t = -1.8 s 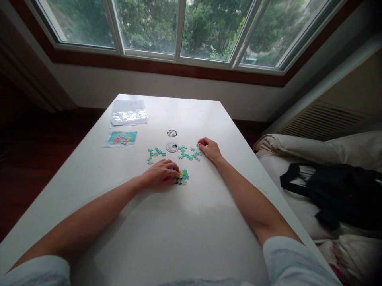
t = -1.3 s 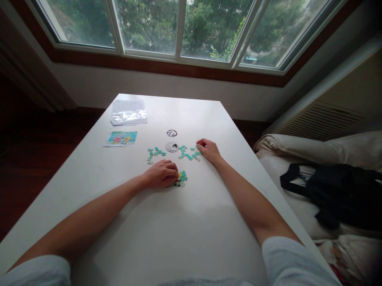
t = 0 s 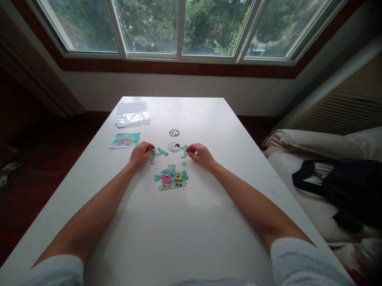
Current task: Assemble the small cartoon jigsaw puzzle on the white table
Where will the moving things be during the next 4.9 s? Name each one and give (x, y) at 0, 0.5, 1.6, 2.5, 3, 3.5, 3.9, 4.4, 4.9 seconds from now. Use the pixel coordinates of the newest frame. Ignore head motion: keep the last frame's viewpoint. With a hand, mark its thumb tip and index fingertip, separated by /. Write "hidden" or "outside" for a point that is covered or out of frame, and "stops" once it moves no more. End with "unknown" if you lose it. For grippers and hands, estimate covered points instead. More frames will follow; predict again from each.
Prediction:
small teal jigsaw piece: (153, 151) (154, 153) (155, 156) (172, 159) (173, 159) (173, 160) (173, 161) hidden hidden
left hand: (150, 151)/(154, 150) (154, 156)/(156, 155) (156, 158)/(156, 158) (170, 159)/(169, 156) (171, 160)/(169, 159) (172, 160)/(171, 158) (172, 161)/(171, 158) (160, 178)/(164, 178) (158, 181)/(162, 182)
right hand: (189, 153)/(187, 154) (190, 152)/(188, 153) (188, 152)/(187, 153) (177, 159)/(178, 161) (175, 161)/(178, 163) (175, 162)/(178, 163) (176, 162)/(178, 164) (175, 170)/(176, 171) (175, 173)/(175, 171)

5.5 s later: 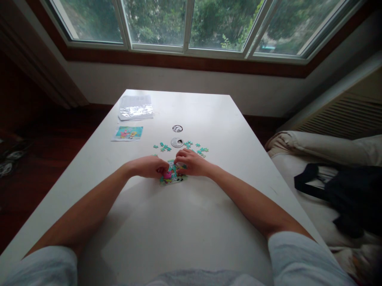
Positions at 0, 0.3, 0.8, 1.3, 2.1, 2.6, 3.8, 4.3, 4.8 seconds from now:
partly assembled cartoon jigsaw puzzle: (174, 173) (173, 173) (173, 173) (173, 173) (175, 171) (175, 168) (174, 164) stops
left hand: (159, 175)/(163, 177) (158, 173)/(162, 175) (158, 172)/(162, 174) (159, 172)/(162, 174) (166, 170)/(164, 172) (163, 181)/(171, 176) (155, 168)/(158, 169) (155, 169)/(156, 169) (156, 171)/(159, 166)
right hand: (177, 172)/(176, 165) (177, 172)/(176, 165) (177, 171)/(177, 165) (177, 171)/(176, 164) (177, 169)/(179, 163) (179, 164)/(181, 164) (181, 161)/(181, 160) stops

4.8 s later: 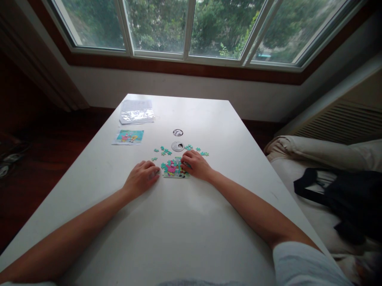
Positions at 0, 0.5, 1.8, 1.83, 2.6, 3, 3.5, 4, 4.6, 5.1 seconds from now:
left hand: (157, 175)/(160, 171) (158, 177)/(159, 175) (161, 175)/(163, 172) (161, 175)/(163, 172) (161, 174)/(162, 171) (161, 173)/(160, 176) (159, 179)/(163, 178) (159, 181)/(164, 180) (158, 182)/(163, 180) (157, 177)/(162, 176)

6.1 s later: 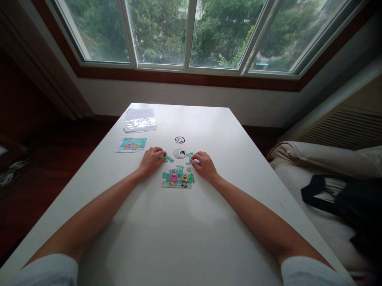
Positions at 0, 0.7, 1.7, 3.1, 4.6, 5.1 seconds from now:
left hand: (164, 158)/(166, 154) (163, 160)/(161, 158) (160, 159)/(163, 159) (161, 160)/(163, 159) (177, 179)/(185, 174) (180, 187)/(184, 188)
right hand: (191, 161)/(191, 162) (196, 157)/(196, 159) (208, 161)/(206, 161) (198, 162)/(192, 157) (197, 168)/(195, 170) (196, 172)/(198, 164)

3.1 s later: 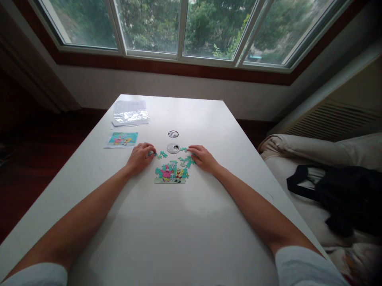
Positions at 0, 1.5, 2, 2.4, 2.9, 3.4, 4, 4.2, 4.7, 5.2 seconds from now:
partly assembled cartoon jigsaw puzzle: (171, 173) (173, 174) (172, 179) (172, 179) (171, 180) (169, 180) stops
small teal jigsaw piece: hidden hidden (187, 163) (186, 164) (186, 163) (186, 166) (186, 168) (183, 169) (180, 170) (179, 173)
left hand: (153, 155)/(156, 154) (171, 174)/(179, 168) (173, 182)/(178, 183) (173, 181)/(176, 183) (173, 179)/(174, 182) (170, 173)/(172, 177) (172, 176)/(173, 179) (172, 180)/(175, 180) stops
right hand: (192, 156)/(186, 151) (191, 162)/(189, 164) (190, 166)/(192, 158) (187, 168)/(186, 162) (185, 169)/(187, 161) (187, 171)/(186, 164) (189, 169)/(187, 166) (186, 171)/(185, 167) (183, 172)/(180, 169) (184, 173)/(179, 174)

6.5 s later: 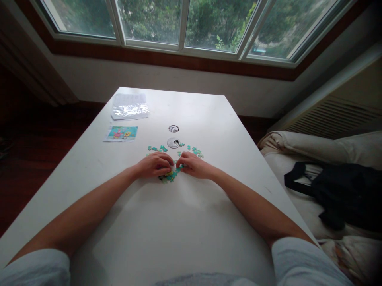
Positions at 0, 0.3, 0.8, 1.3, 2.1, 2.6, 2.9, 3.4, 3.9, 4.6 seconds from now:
partly assembled cartoon jigsaw puzzle: (167, 174) (167, 174) (167, 174) (167, 174) (167, 174) (167, 174) (167, 173) (168, 174) (170, 174) (176, 175)
left hand: (170, 171)/(171, 173) (171, 172)/(172, 173) (171, 172)/(173, 172) (170, 172)/(172, 173) (171, 172)/(172, 172) (171, 175)/(176, 174) (171, 175)/(176, 174) (170, 175)/(177, 174) (172, 175)/(179, 173) (179, 175)/(181, 170)
right hand: (182, 169)/(177, 168) (180, 170)/(176, 169) (179, 172)/(175, 170) (178, 173)/(175, 170) (180, 170)/(177, 171) (182, 169)/(179, 169) (182, 169)/(179, 169) (181, 169)/(178, 170) (193, 148)/(189, 147) (188, 151)/(184, 147)

